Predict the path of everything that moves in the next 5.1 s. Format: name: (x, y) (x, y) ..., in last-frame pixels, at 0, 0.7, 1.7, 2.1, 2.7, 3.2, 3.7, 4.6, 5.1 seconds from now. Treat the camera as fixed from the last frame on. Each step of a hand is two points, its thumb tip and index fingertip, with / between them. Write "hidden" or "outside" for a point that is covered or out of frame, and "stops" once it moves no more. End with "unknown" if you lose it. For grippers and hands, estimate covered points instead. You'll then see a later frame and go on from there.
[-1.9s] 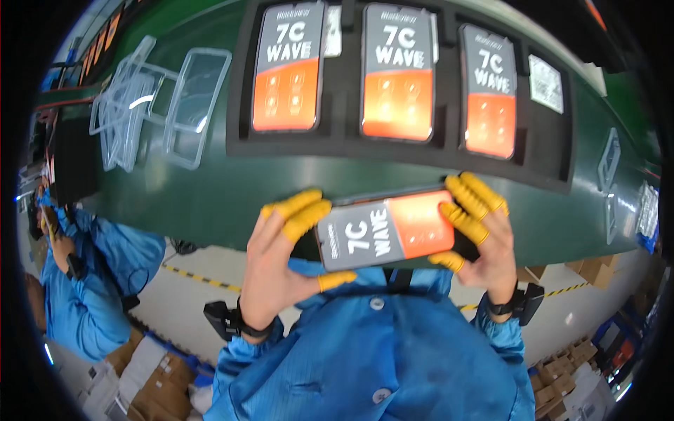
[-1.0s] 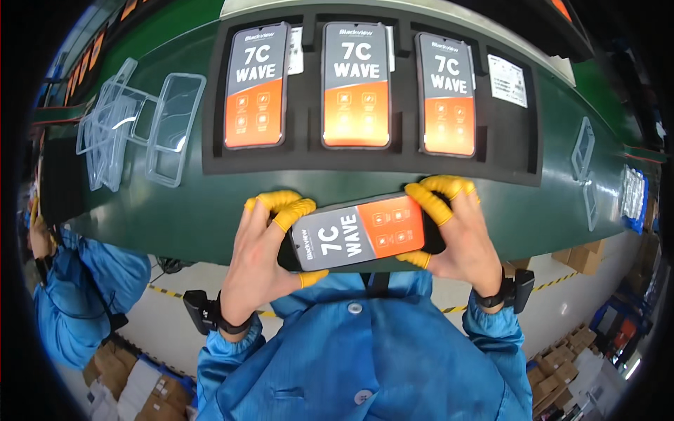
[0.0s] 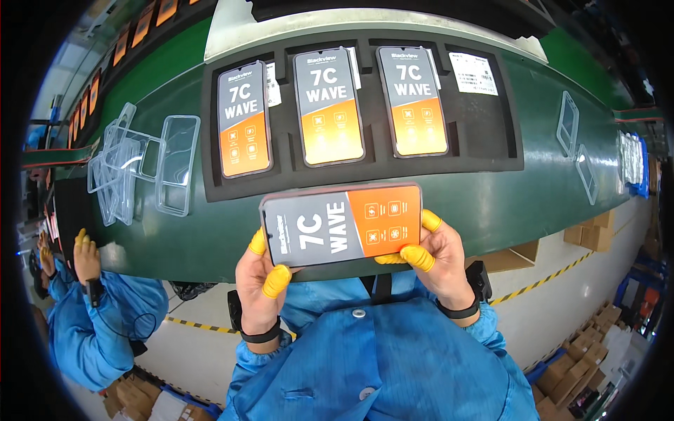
orange 7C WAVE phone in clear case: (342, 223) (351, 212) (275, 229) (276, 227) (486, 114) (477, 103) (477, 102) outside outside
black foam tray of phones: (363, 111) (363, 111) (363, 111) (363, 111) (363, 111) (363, 111) (365, 100) outside outside
left hand: (291, 270)/(278, 218) (289, 241)/(279, 207) (200, 218)/(253, 157) (204, 218)/(256, 157) (243, 248)/(242, 165) (212, 227)/(176, 183) (212, 164)/(201, 155) outside outside
right hand: (400, 251)/(396, 210) (399, 230)/(398, 197) (321, 298)/(322, 265) (309, 310)/(322, 272) (534, 161)/(501, 131) (521, 125)/(509, 117) (515, 127)/(518, 120) outside/(544, 0) (562, 17)/(543, 13)

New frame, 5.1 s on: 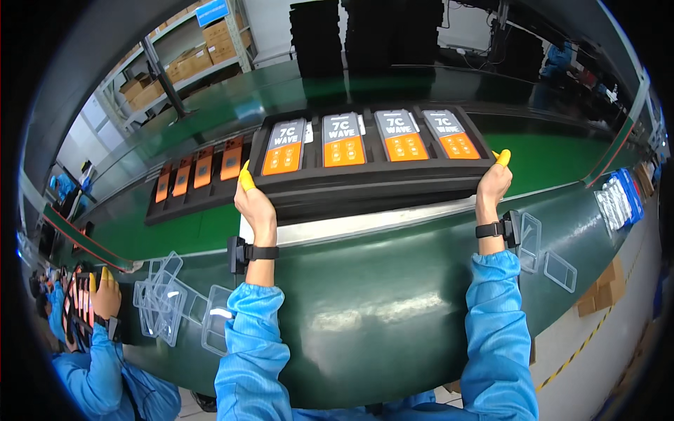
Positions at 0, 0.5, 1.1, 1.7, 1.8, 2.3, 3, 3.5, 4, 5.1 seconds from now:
black foam tray of phones: (200, 179) (200, 179) (200, 179) (198, 181) (192, 188) (198, 189) (194, 194) (211, 208) (199, 223) (369, 328)
orange 7C WAVE phone: (163, 184) (163, 184) (163, 184) (166, 179) (158, 181) (162, 178) (161, 179) (170, 194) (153, 204) (283, 320)
orange 7C WAVE phone: (182, 177) (182, 177) (182, 177) (184, 175) (175, 182) (181, 177) (175, 181) (182, 193) (167, 203) (341, 315)
left hand: (243, 172)/(247, 163) (254, 179)/(230, 172) (197, 339)/(167, 324) (189, 355)/(159, 325) (177, 348)/(153, 322) (169, 356)/(156, 333) (156, 266)/(160, 254) (166, 233)/(178, 220) (156, 241)/(162, 227) (279, 392)/(255, 364)
right hand: (506, 151)/(492, 151) (526, 152)/(524, 145) (230, 224)/(211, 209) (230, 210)/(230, 202) (215, 220)/(216, 213) (235, 189)/(245, 186) (216, 193)/(217, 181) (235, 219)/(233, 199) (236, 238)/(235, 202) (492, 301)/(481, 279)

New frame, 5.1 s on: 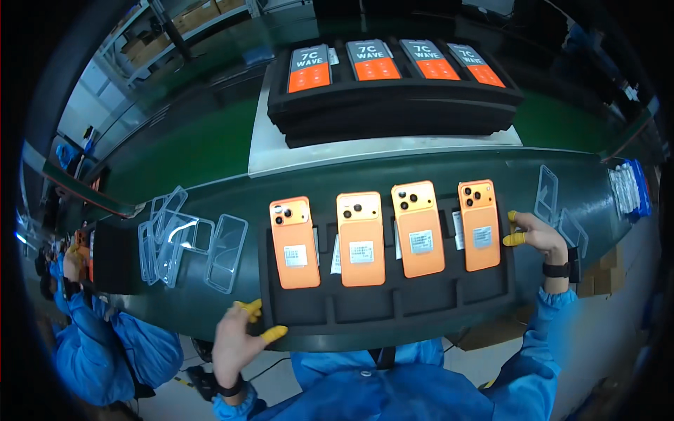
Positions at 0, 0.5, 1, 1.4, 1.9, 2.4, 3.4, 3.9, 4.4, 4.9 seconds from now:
black foam tray of phones: (388, 258) (394, 261) (394, 261) (394, 261) (394, 261) (388, 259) (385, 230) stops
orange 7C WAVE phone: (295, 243) (283, 251) (283, 251) (283, 251) (283, 251) (283, 251) (283, 251) (283, 251) (294, 208) (289, 206)
orange 7C WAVE phone: (360, 239) (363, 207) stops
clear phone case: (547, 195) (547, 195) (547, 195) (547, 195) (547, 195) (547, 195) (558, 211) (340, 312) (302, 351) (301, 322)
left hand: (284, 332)/(260, 300) (295, 103)/(265, 90) (283, 87)/(252, 60) (192, 124)/(140, 77) (160, 211)/(83, 157) (300, 340)/(260, 293) (282, 300)/(264, 263) (337, 366)/(325, 349) (279, 373)/(278, 377) (262, 347)/(273, 332)
right hand: (510, 246)/(499, 223) (525, 111)/(530, 83) unknown

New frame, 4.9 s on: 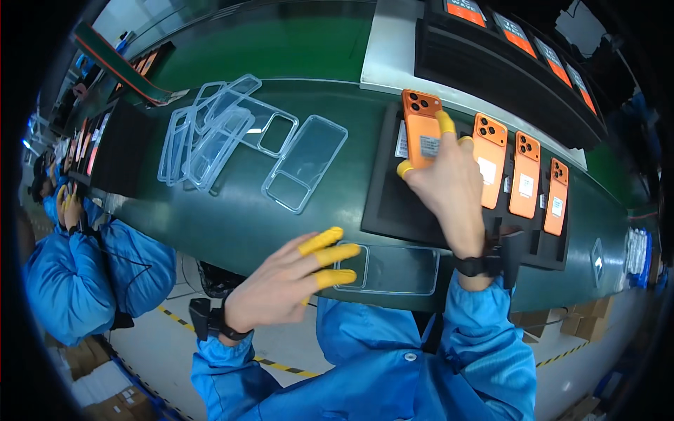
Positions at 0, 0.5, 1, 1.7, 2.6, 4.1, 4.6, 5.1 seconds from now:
orange 7C WAVE phone: (424, 132) (481, 253) (445, 294) (449, 291) (445, 289) (443, 278) (462, 282) (441, 244)
clear phone case: (386, 269) (433, 284) (443, 272) (457, 272) (453, 272) (445, 278) (463, 284) (442, 244)
left hand: (320, 295)/(350, 277) (392, 305)/(392, 253) (398, 307)/(408, 245) (400, 317)/(420, 249) (404, 311)/(420, 261) (402, 301)/(406, 243) (424, 314)/(427, 249) (381, 257)/(380, 218)
right hand: (417, 165)/(442, 136) (529, 251)/(491, 247) (486, 267)/(458, 282) (466, 319)/(485, 277) (465, 319)/(487, 284) (467, 308)/(486, 276) (511, 334)/(532, 308) (472, 273)/(476, 239)

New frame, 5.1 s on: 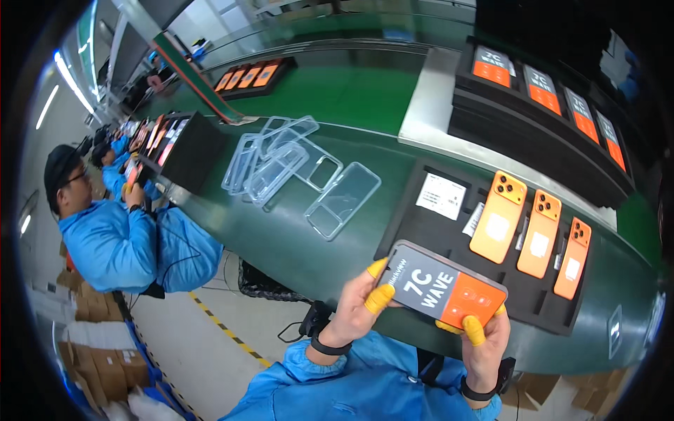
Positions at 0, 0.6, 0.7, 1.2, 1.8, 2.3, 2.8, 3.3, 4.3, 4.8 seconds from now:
orange 7C WAVE phone: (442, 288) (432, 279) (431, 272) (432, 258) (419, 219) (418, 217) (439, 222) stops
orange 7C WAVE phone: (498, 217) (498, 217) (498, 217) (498, 217) (498, 217) (498, 217) (498, 217) (498, 217) (433, 353) (429, 327)
clear phone case: (442, 288) (432, 279) (431, 272) (432, 258) (419, 219) (418, 217) (439, 222) stops
clear phone case: (615, 330) (615, 330) (615, 330) (615, 330) (615, 330) (615, 330) (617, 308) (413, 297) (438, 319) (439, 319)
left hand: (389, 288)/(398, 257) (396, 286)/(387, 246) (395, 282)/(383, 241) (395, 272)/(385, 227) (411, 208)/(412, 181) (407, 201)/(413, 181) (458, 286)/(474, 266) (386, 295)/(392, 283) (392, 361)/(418, 307) (390, 337)/(414, 300)
right hand: (468, 320)/(480, 291) (462, 310)/(471, 283) (465, 308)/(470, 286) (465, 292)/(467, 276) (501, 332)/(490, 327) (591, 337)/(598, 331) (598, 341)/(606, 322) (491, 287)/(502, 263) (476, 354)/(425, 361) (455, 365)/(485, 335)

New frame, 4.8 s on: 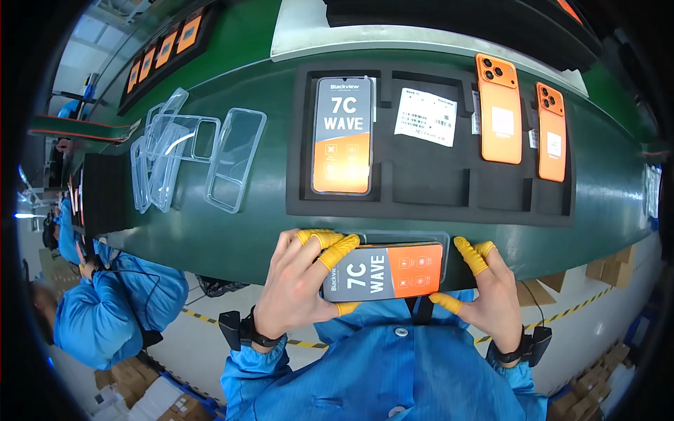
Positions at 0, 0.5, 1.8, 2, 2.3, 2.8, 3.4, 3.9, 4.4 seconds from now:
orange 7C WAVE phone: (382, 272) (386, 265) (398, 263) (406, 242) (398, 227) (400, 216) (389, 220) (383, 189) (395, 136)
clear phone case: (395, 253) (389, 260) (397, 263) (406, 242) (398, 227) (401, 216) (390, 220) (385, 189) (400, 134)
left hand: (348, 292)/(352, 242) (356, 299)/(342, 236) (350, 295)/(334, 230) (342, 273)/(335, 227) (328, 252)/(335, 220) (333, 227)/(335, 204) (344, 241)/(311, 202) (334, 214)/(302, 179) (376, 102)/(361, 76)
right hand: (441, 295)/(465, 248) (441, 298)/(461, 245) (437, 298)/(467, 233) (445, 281)/(463, 221) (446, 266)/(452, 225) (441, 253)/(454, 218) (432, 250)/(441, 216) (423, 235)/(435, 202) (519, 239)/(526, 207)

